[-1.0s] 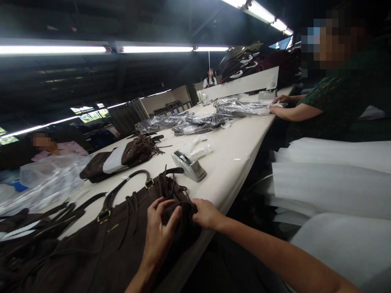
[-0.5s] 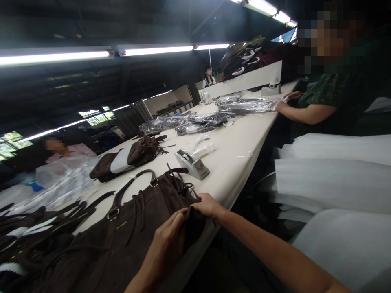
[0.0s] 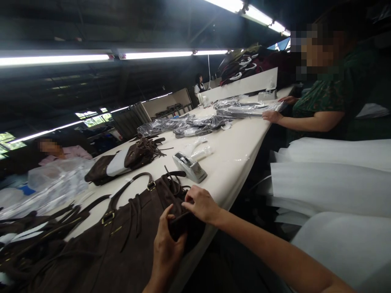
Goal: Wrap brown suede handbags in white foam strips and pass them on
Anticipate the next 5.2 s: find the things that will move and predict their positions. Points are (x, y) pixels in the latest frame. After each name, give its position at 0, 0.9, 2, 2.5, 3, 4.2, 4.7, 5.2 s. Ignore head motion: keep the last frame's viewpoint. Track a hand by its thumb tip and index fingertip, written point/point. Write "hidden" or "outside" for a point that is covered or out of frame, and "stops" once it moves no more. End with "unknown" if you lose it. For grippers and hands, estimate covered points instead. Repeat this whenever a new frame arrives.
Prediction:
brown suede handbag: (125, 244) (123, 247) (124, 256) (132, 255) (136, 257) (132, 258) (114, 266) (85, 291)
left hand: (182, 225)/(171, 206) (179, 221)/(176, 203) (201, 251)/(197, 215) (203, 252)/(200, 219) (201, 232)/(201, 214) (155, 253)/(163, 240) outside outside

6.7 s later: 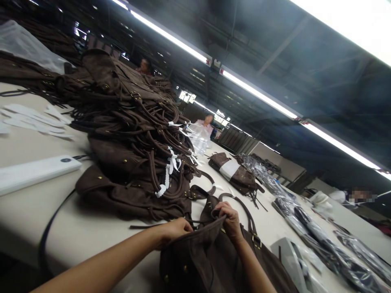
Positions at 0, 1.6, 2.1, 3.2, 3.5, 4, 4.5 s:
brown suede handbag: (217, 260) (215, 261) (209, 259) (204, 251) (208, 262) (209, 250) (201, 249)
left hand: (196, 242)/(196, 242) (182, 221)/(174, 230) (168, 228)/(168, 224) (171, 226)/(168, 226) (172, 224)/(169, 221) (174, 220)/(168, 227) (167, 228)/(159, 228)

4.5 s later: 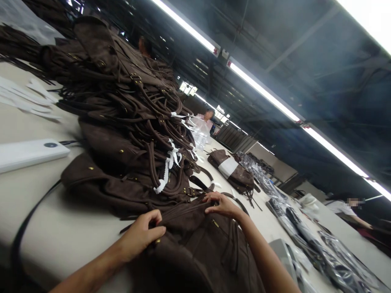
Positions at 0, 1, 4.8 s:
brown suede handbag: (202, 252) (198, 248) (206, 233)
left hand: (166, 229)/(157, 228) (160, 236)/(154, 233) unknown
right hand: (203, 215)/(206, 208) (199, 204)/(202, 208) (188, 197)/(196, 188)

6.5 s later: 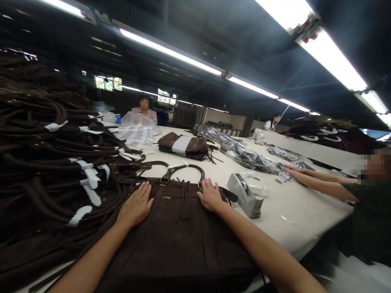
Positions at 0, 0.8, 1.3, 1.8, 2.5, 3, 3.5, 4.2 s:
brown suede handbag: (177, 232) (191, 235) (233, 233) (201, 232) (185, 234) (187, 219) (184, 221) (192, 213)
left hand: (151, 199)/(150, 187) (152, 194)/(143, 180) (178, 192)/(174, 180) (170, 220)/(170, 212) outside/(152, 246) (155, 234)/(154, 229) (130, 241)/(132, 235) (131, 221)/(144, 220)
right hand: (196, 195)/(201, 183) (236, 192)/(230, 187) (258, 230)/(244, 212) (226, 270)/(222, 263) (229, 263)/(223, 239) (221, 239)/(216, 229) (205, 248)/(204, 223) (236, 229)/(219, 219)

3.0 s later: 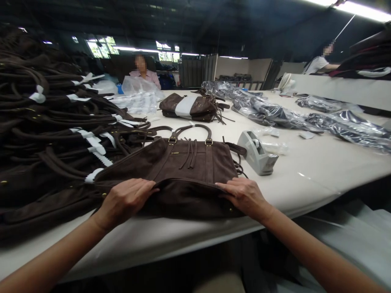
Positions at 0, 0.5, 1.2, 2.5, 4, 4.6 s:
brown suede handbag: (180, 177) (175, 179) (186, 172) (188, 182) (162, 184) (158, 177)
left hand: (154, 189)/(155, 185) (134, 194)/(137, 189) (133, 179)/(147, 178) unknown
right hand: (222, 193)/(217, 185) (203, 201)/(203, 180) (240, 185)/(221, 176) (231, 207)/(221, 188) unknown

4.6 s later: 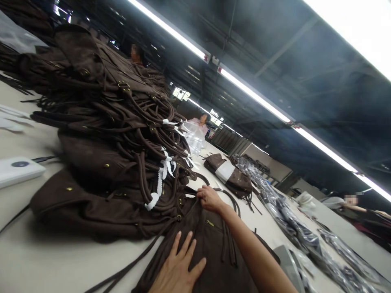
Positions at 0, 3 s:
brown suede handbag: (211, 252) outside

